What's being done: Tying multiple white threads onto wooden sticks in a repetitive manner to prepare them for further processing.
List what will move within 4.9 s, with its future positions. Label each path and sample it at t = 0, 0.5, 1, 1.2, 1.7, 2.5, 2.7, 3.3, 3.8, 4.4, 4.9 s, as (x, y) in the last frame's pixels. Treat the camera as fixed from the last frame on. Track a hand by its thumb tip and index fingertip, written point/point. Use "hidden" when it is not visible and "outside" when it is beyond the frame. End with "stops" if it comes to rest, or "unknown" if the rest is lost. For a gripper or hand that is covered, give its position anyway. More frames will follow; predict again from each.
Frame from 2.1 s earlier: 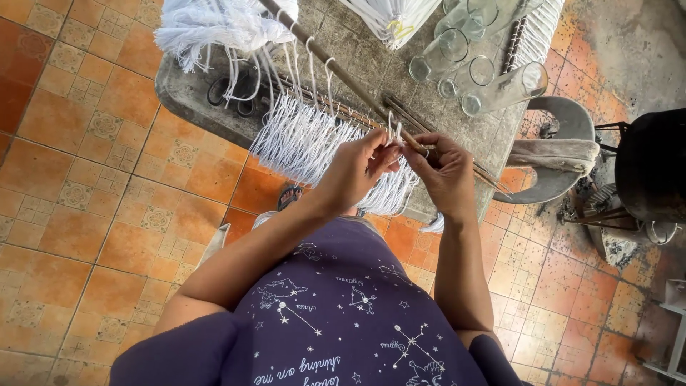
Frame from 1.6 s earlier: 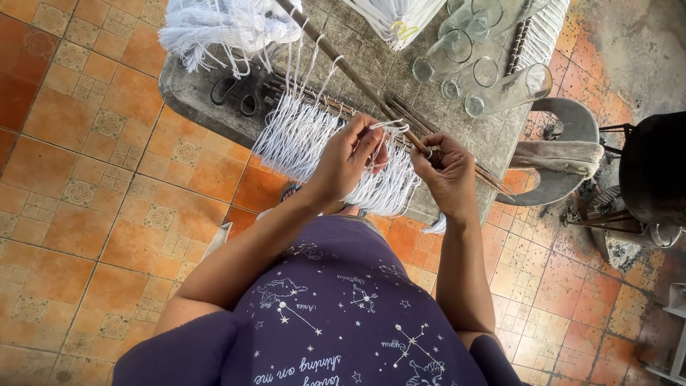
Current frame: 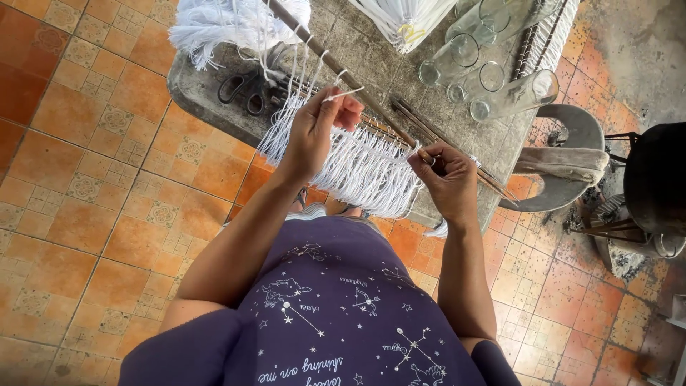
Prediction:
wooden stick with white threads: (326, 56) (359, 57) (351, 52) (346, 52) (331, 54) (315, 73) (298, 73) (364, 68) (357, 122) (389, 148) (379, 117)
left hand: (334, 95)/(359, 111) (357, 191)/(342, 195) (402, 154)/(404, 147) (396, 155)/(401, 152) (345, 113)/(356, 120) (370, 145)/(376, 149) (385, 165)/(379, 162) (338, 162)/(341, 163) (381, 124)/(394, 99) (366, 143)/(369, 141) (355, 111)/(355, 108)
right hand: (409, 155)/(415, 157) (418, 147)/(425, 147) (408, 146)/(414, 145) (399, 143)/(407, 142) (408, 152)/(413, 152) (398, 161)/(403, 159) (413, 162)/(410, 148) (509, 177)/(497, 155) (529, 220)/(509, 212) (488, 196)/(485, 187) (402, 166)/(421, 149)

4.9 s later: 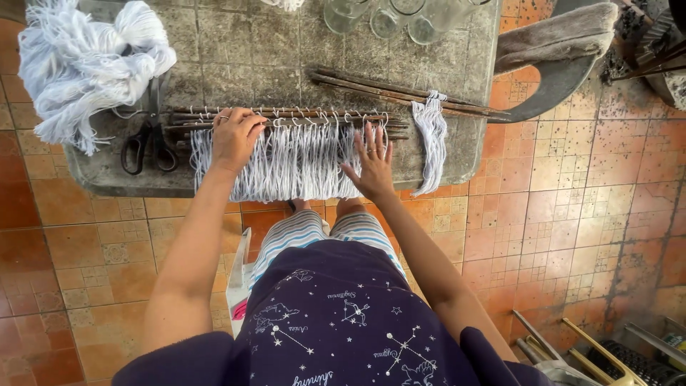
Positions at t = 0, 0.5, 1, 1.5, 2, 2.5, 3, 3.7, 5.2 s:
wooden stick with white threads: (287, 124) (299, 110) hidden hidden hidden hidden hidden hidden hidden
wooden stick with white threads: hidden (414, 91) (419, 92) (419, 91) (422, 94) (399, 90) (209, 111) (109, 173) (148, 174)
left hand: (263, 126)/(261, 121) (321, 100)/(330, 91) (406, 103)/(411, 100) (406, 99)/(409, 99) (426, 99)/(438, 90) (415, 121)/(400, 107) (356, 209)/(360, 203) (254, 258)/(257, 249) (329, 253)/(318, 226)
right hand: (340, 162)/(356, 131) (416, 120)/(422, 109) (448, 114)/(452, 105) (454, 102)/(456, 95) (460, 109)/(464, 105) (542, 162)/(532, 150) (334, 192)/(342, 166) (276, 242)/(278, 223) (343, 241)/(341, 230)

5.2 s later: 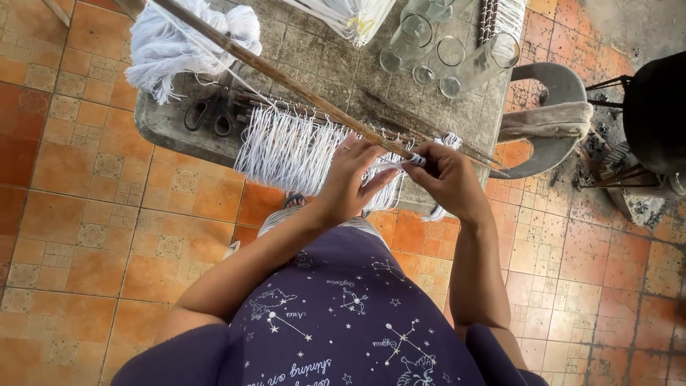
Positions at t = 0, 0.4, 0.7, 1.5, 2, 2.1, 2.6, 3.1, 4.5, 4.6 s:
wooden stick with white threads: (281, 78) (261, 86) (260, 83) (270, 86) (276, 83) (277, 82) (316, 66) (279, 66) (268, 77) (260, 74)
left hand: (398, 173)/(392, 152) (364, 154)/(370, 158) (364, 159)/(367, 172) (239, 87)/(272, 115) (190, 65)/(208, 65) (190, 66)/(203, 34) (293, 191)/(283, 191) (373, 150)/(377, 152) (184, 71)/(175, 57) (209, 94)/(219, 103)
right hand: (406, 172)/(405, 165) (394, 172)/(394, 164) (391, 164)/(393, 162) (406, 170)/(407, 169) (422, 176)/(425, 175) (425, 176)/(426, 171) (416, 160)/(420, 156) (392, 151)/(395, 144) (391, 164)/(390, 156) (389, 165)/(388, 150)

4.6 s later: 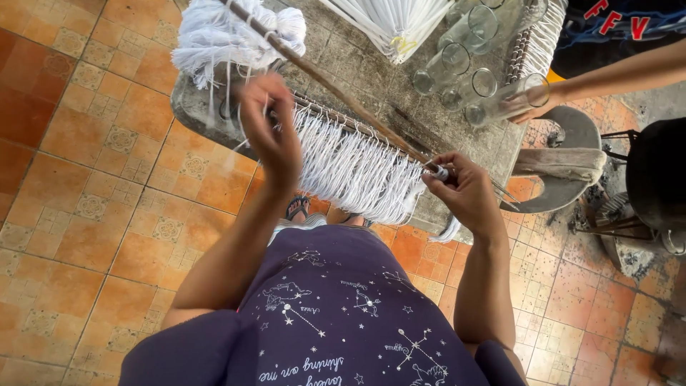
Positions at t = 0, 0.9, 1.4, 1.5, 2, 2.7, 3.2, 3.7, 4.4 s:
wooden stick with white threads: (319, 77) (318, 80) (329, 77) (332, 74) (324, 80) (330, 82) (330, 82) (372, 66) (330, 83)
left hand: (282, 90)/(288, 100) (283, 88)/(295, 93) (408, 180)/(405, 154) (412, 173)/(414, 170) (384, 143)/(384, 148) (350, 142)/(362, 134) (316, 98)/(333, 101) (305, 208)/(299, 209) (364, 134)/(372, 139)
right hand: (428, 182)/(428, 168) (434, 178)/(437, 174) (416, 166)/(419, 163) (412, 164)/(417, 155) (422, 171)/(424, 163) (418, 173)/(423, 166) (419, 170)/(422, 171) (436, 160)/(442, 161) (420, 174)/(424, 167)

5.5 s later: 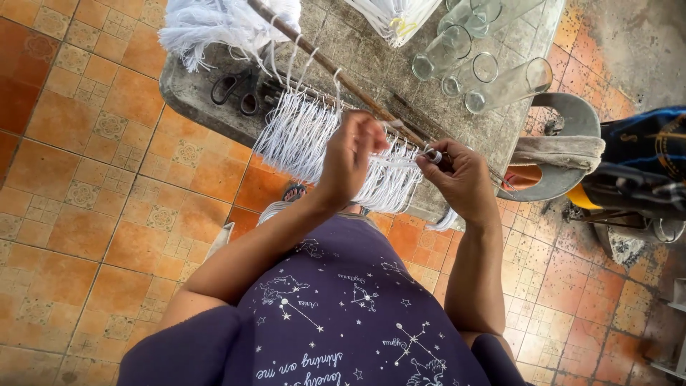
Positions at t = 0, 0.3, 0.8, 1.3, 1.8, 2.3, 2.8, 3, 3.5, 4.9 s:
wooden stick with white threads: (328, 65) (325, 70) (355, 60) (346, 62) (370, 59) (364, 60) (357, 69) (366, 61) (348, 70) (337, 69)
left hand: (369, 131)/(377, 132) (325, 97)/(334, 98) (314, 185)/(304, 190) (368, 121)/(377, 124) (296, 171)/(294, 175) (409, 152)/(411, 155) (341, 148)/(345, 146) (318, 185)/(311, 193) (409, 157)/(415, 155) (381, 147)/(378, 127)
right hand: (418, 160)/(423, 155) (421, 165)/(425, 153) (430, 155)/(434, 148) (430, 159)/(435, 150) (439, 147)/(445, 144) (419, 150)/(426, 143) (434, 153)/(439, 144) (438, 147)/(442, 142) (416, 158)/(426, 148) (411, 151)/(413, 152)

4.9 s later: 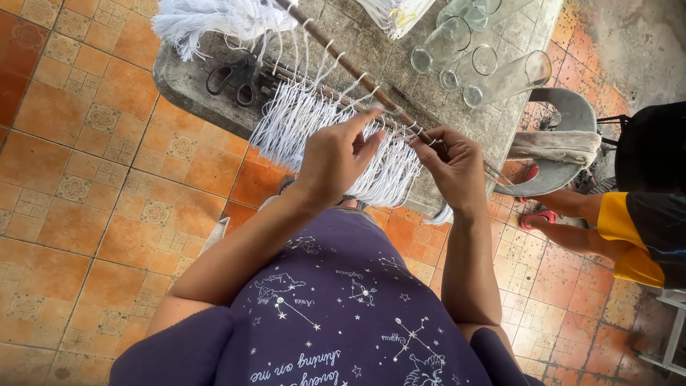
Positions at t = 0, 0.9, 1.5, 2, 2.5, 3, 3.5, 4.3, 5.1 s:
wooden stick with white threads: (338, 56) (361, 42) (330, 132) (363, 132) (365, 112) (377, 108) hidden hidden hidden
wooden stick with white threads: hidden hidden (452, 144) (452, 144) (452, 144) (452, 144) (482, 158) (459, 40) (368, 45)
left hand: (382, 136)/(379, 116) (331, 156)/(330, 155) (333, 116)/(343, 113) (350, 131)/(350, 128) (347, 110)/(344, 105) (437, 140)/(445, 138) (469, 146)/(478, 143) (501, 149)/(504, 146) (437, 140)/(438, 137)
right hand: (412, 141)/(414, 142) (447, 127)/(442, 124) (481, 193)/(460, 192) (451, 176)/(445, 168) (382, 154)/(404, 132) (468, 168)/(472, 159) (490, 173)/(498, 168) (521, 136)/(524, 121) (451, 148)/(451, 136)

